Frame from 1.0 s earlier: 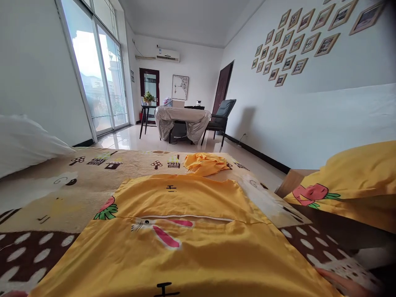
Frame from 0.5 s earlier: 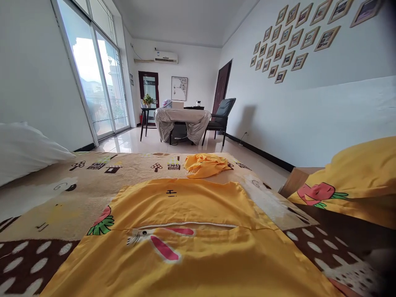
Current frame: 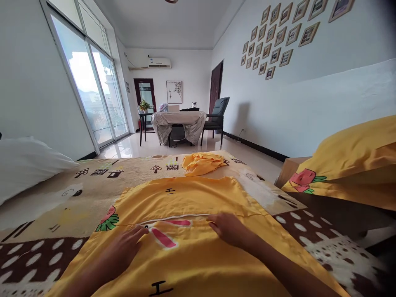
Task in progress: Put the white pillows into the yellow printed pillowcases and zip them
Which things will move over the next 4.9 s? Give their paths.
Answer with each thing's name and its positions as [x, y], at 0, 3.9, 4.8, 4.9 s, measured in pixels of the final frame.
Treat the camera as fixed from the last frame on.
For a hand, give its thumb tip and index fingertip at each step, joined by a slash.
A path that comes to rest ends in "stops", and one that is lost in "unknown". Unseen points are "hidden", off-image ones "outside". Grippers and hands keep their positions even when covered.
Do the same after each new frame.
left hand: [147, 236]/[154, 228] [127, 192]/[122, 195] [178, 193]/[179, 187] [174, 192]/[175, 186]
right hand: [206, 220]/[204, 222] [232, 182]/[238, 179] [178, 191]/[175, 186] [179, 191]/[177, 186]

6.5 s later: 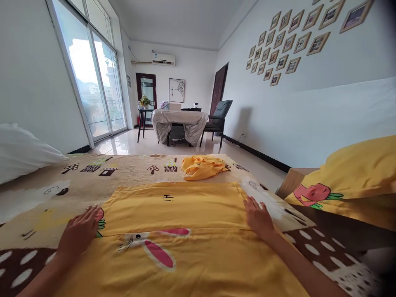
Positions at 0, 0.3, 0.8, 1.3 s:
yellow rabbit-print pillowcase: [179, 241] [183, 238] [186, 227] [191, 235]
left hand: [102, 218]/[108, 207] [167, 216]/[173, 215] [180, 229]/[183, 211] [182, 226]/[181, 206]
right hand: [246, 210]/[239, 204] [172, 254]/[171, 244] [176, 259]/[169, 244] [177, 260]/[177, 266]

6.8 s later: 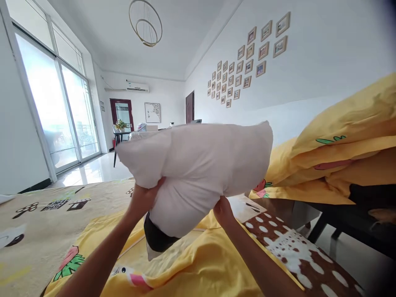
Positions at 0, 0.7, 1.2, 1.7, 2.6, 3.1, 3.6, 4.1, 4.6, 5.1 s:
yellow rabbit-print pillowcase: [179, 264] [179, 264] [179, 264] [146, 285] [129, 261] stops
white pillow: [195, 172] [185, 191] [189, 188] [210, 187] [201, 179] [189, 191] [190, 193] [189, 195] [184, 196] [181, 198]
left hand: [164, 177]/[161, 173] [154, 210]/[152, 202] unknown

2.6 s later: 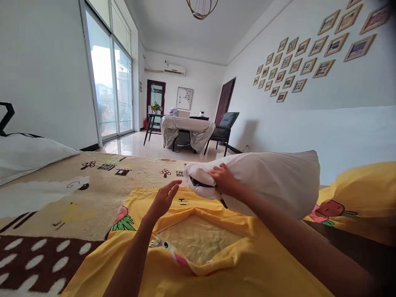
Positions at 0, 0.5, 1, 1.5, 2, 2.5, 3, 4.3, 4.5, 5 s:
yellow rabbit-print pillowcase: [192, 252] [192, 252] [192, 252] [192, 252] [192, 252] [192, 252] [192, 252] [182, 273] [183, 277] [187, 273]
white pillow: [263, 183] [251, 194] [245, 196] [240, 196] [238, 197] [232, 197] [238, 194] [245, 208] [246, 210] [258, 215]
left hand: [178, 185]/[183, 183] [193, 197]/[188, 193] [186, 203]/[186, 204] [180, 213]/[184, 215] [198, 206]/[188, 176] [187, 198]/[188, 199] [200, 199]/[198, 192] [175, 209]/[175, 209] [175, 205]/[175, 205] [173, 204]/[176, 205]
right hand: [215, 183]/[210, 180] [219, 198]/[220, 197] [213, 201]/[210, 198] [206, 194]/[208, 192] [201, 196]/[203, 196] [202, 213]/[192, 191] [211, 204]/[203, 193] unknown

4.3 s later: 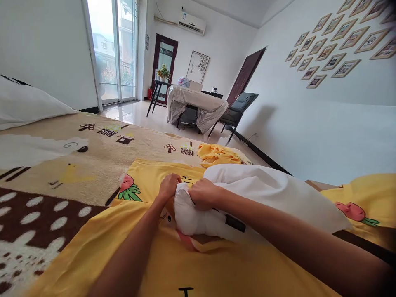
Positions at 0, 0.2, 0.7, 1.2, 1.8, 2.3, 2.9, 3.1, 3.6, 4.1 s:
yellow rabbit-print pillowcase: [183, 246] [185, 250] [194, 254] [193, 265] outside outside outside outside [235, 266] [219, 235]
white pillow: [264, 199] [265, 201] [275, 207] [282, 210] [308, 229] [316, 232] [321, 236] [311, 233] [320, 246] [309, 236]
left hand: [179, 185]/[180, 186] [180, 183]/[180, 182] [181, 182]/[184, 183] [205, 255]/[210, 244] [198, 218]/[192, 229] [197, 229]/[190, 239] [227, 247]/[226, 253] [232, 257]/[228, 268] [237, 225]/[237, 224] [201, 217]/[191, 219]

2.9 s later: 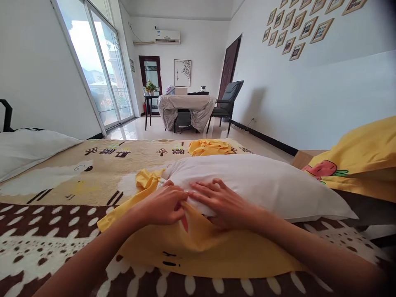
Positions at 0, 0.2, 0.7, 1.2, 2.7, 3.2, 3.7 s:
yellow rabbit-print pillowcase: [189, 239] [190, 242] [190, 221] [184, 206] [180, 213] [177, 203] [175, 191]
white pillow: [254, 187] [254, 189] [269, 199] [262, 193] [253, 192] [235, 183] [228, 180]
left hand: [180, 207]/[177, 210] [183, 213]/[176, 219] [188, 192]/[192, 193] [171, 195]/[169, 201] unknown
right hand: [207, 212]/[190, 196] [221, 211]/[204, 197] [199, 191]/[199, 194] [200, 180]/[197, 179] [205, 217]/[194, 210] [183, 183]/[183, 185] [187, 162]/[191, 160]

